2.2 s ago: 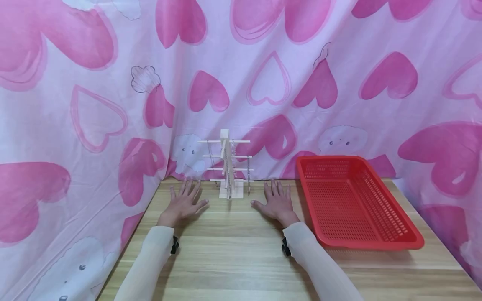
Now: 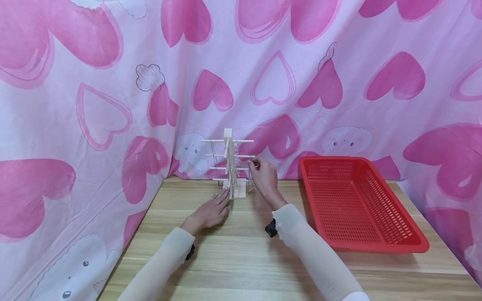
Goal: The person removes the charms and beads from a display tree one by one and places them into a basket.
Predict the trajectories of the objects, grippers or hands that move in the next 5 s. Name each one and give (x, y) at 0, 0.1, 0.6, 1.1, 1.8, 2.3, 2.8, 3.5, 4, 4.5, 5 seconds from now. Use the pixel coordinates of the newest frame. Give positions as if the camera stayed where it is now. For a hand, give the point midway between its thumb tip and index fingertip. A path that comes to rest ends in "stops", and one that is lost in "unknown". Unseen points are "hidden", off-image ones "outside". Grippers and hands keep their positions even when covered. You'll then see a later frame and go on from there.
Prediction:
thin silver chain necklace with charm: (251, 175) (251, 175) (251, 175) (253, 174) (256, 173) (261, 171) (263, 166) (268, 160) (278, 156) (291, 154) (304, 153)
right hand: (250, 162) (250, 162) (252, 161) (253, 160) (258, 155) (262, 151) (264, 144) (272, 137) (282, 135) (298, 131) (312, 129)

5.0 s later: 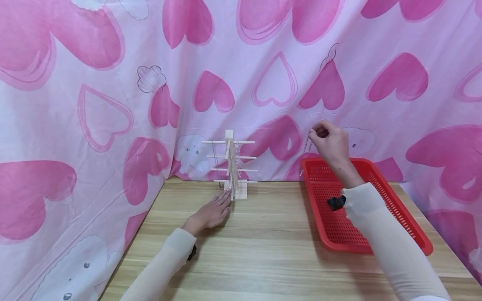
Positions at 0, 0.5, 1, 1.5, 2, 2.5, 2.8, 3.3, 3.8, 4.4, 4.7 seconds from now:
thin silver chain necklace with charm: (306, 155) (318, 152) (333, 155) (344, 159) (353, 165) (355, 172) (353, 176) (349, 185) (347, 189) (344, 191) (343, 192)
right hand: (314, 130) (330, 129) (344, 132) (358, 136) (367, 142) (368, 152) (366, 157) (362, 169) (357, 178) (351, 184) (351, 185)

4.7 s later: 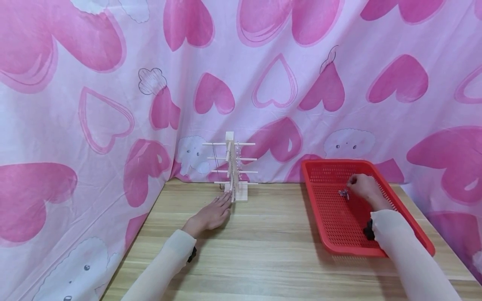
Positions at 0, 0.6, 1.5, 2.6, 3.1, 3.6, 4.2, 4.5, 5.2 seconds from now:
right hand: (351, 187) (343, 182) (311, 168) (275, 157) (257, 156) (241, 155) (235, 156) (236, 156) (238, 154)

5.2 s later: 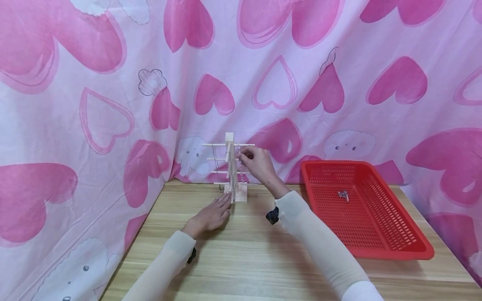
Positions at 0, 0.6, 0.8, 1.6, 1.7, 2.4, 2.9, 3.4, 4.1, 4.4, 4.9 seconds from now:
white bead necklace: (240, 163) (246, 164) (249, 163) (258, 162) (259, 162) (266, 159) (274, 157) (285, 155) (304, 154) (312, 154) (324, 158)
right hand: (238, 155) (246, 152) (249, 152) (258, 150) (259, 150) (270, 147) (280, 144) (293, 142) (313, 140) (321, 141) (335, 144)

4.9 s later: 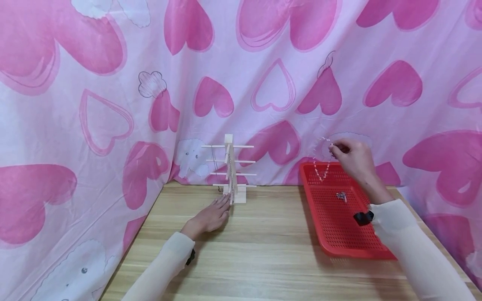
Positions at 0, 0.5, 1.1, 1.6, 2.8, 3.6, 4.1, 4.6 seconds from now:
white bead necklace: (322, 159) (328, 164) (325, 178) (328, 186) (339, 193) (339, 196) stops
right hand: (333, 146) (339, 152) (337, 167) (338, 175) (359, 188) unknown

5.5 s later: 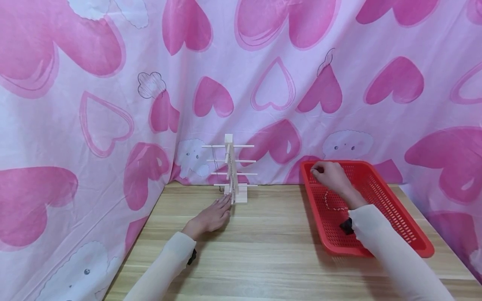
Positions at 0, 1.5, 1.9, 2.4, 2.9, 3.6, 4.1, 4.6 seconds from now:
right hand: (314, 172) (241, 156) (231, 156) (228, 158) (230, 157) (230, 156) (230, 158) (229, 161)

